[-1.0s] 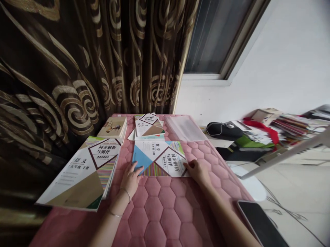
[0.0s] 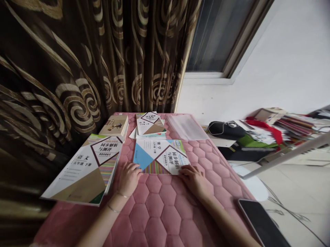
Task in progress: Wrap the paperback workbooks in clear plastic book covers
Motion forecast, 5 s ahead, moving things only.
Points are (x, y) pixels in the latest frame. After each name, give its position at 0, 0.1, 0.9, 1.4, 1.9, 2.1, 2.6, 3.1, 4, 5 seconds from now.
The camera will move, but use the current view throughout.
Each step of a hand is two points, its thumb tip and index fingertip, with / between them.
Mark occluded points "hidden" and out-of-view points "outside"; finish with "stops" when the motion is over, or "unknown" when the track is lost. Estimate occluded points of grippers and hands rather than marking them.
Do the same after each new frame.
left hand: (140, 173)/(143, 172) (136, 172)/(140, 171) (130, 172)/(138, 171) (156, 173)/(160, 173) (133, 172)/(140, 169) (130, 172)/(139, 169) (148, 173)/(153, 169) (149, 170)/(151, 170) (139, 145)/(141, 140) (140, 169)/(146, 165)
right hand: (180, 173)/(178, 173) (187, 174)/(184, 173) (195, 174)/(189, 173) (160, 174)/(160, 170) (186, 174)/(183, 172) (191, 174)/(188, 172) (177, 152)/(174, 148) (170, 147)/(170, 148) (175, 156)/(175, 161) (175, 157)/(172, 152)

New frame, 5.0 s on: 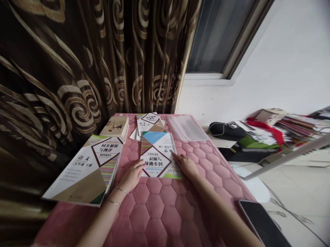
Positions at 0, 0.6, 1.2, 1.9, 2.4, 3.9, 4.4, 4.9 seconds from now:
blue and white math workbook: (159, 153) (159, 152) (159, 152) (159, 152) (159, 153) (159, 162) (160, 158) (159, 157)
left hand: (141, 170)/(147, 166) (155, 179)/(157, 175) (144, 176)/(147, 175) (143, 177)/(145, 177) (152, 177)/(153, 178) (138, 147)/(140, 147) unknown
right hand: (176, 158)/(173, 153) (164, 174)/(162, 171) (174, 176)/(172, 175) (177, 178)/(175, 175) (161, 177)/(160, 174) (171, 179)/(170, 166) (181, 176)/(176, 168) (182, 176)/(176, 168)

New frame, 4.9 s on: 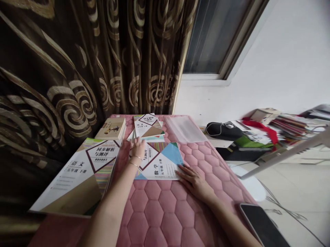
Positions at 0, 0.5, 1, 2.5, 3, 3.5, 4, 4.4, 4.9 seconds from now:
blue and white math workbook: (157, 160) (157, 159) (157, 160) (156, 161) (155, 161) (156, 161) (157, 177) (153, 182) (157, 180)
left hand: (146, 147)/(150, 149) (148, 180)/(150, 182) (138, 178)/(142, 180) (130, 178)/(136, 177) (125, 178)/(134, 177) (156, 179)/(159, 180) (138, 185)/(142, 189) (127, 173)/(133, 167) (134, 167)/(132, 159)
right hand: (181, 179)/(175, 171) (165, 180)/(161, 179) (173, 178)/(170, 180) (181, 178)/(178, 179) (189, 179)/(181, 178) (168, 150)/(165, 146) (176, 166)/(179, 169) (172, 188)/(178, 194) (174, 175)/(176, 184)

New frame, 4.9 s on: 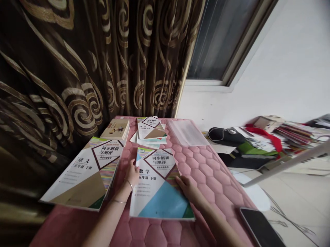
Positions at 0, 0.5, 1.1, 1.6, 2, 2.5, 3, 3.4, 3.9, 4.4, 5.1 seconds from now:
blue and white math workbook: (159, 180) (161, 175) (164, 170) (163, 166) (170, 155) (165, 163) (103, 172) (95, 175) (95, 173) (95, 172) (86, 172)
left hand: (136, 167)/(135, 159) (141, 164)/(140, 165) (147, 157)/(145, 158) (149, 150)/(147, 149) (146, 156)/(146, 155) (141, 151)/(142, 153) (85, 149)/(87, 155) (74, 161)/(79, 161) (74, 163)/(79, 162) (74, 161)/(78, 161) (93, 163)/(98, 155)
right hand: (175, 175)/(177, 184) (175, 172)/(177, 182) (178, 161)/(175, 170) (181, 153)/(180, 162) (189, 163)/(186, 163) (187, 158)/(186, 165) (126, 161)/(124, 166) (114, 167)/(113, 171) (114, 168)/(121, 160) (112, 168)/(117, 160) (127, 173)/(125, 168)

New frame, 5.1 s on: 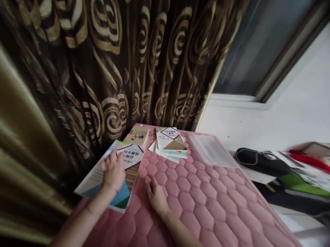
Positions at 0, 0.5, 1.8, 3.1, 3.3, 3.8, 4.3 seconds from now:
clear plastic book cover: hidden hidden (195, 196) (182, 192) (193, 200) (193, 204) (197, 202)
left hand: (120, 164)/(124, 157) (166, 178)/(167, 173) (162, 179)/(166, 173) (155, 177)/(157, 174) (150, 178)/(153, 171) (141, 180)/(145, 171) (180, 198)/(183, 186)
right hand: (148, 181)/(146, 175) (214, 183)/(210, 183) (218, 211)/(217, 202) (207, 191)/(208, 192) unknown

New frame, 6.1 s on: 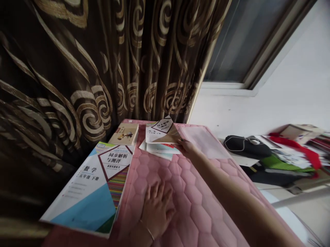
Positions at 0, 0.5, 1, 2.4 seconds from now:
clear plastic book cover: (181, 200) (174, 198) stops
left hand: (172, 210)/(173, 188) (171, 208)/(172, 189) (182, 219)/(180, 196) (195, 245)/(187, 203)

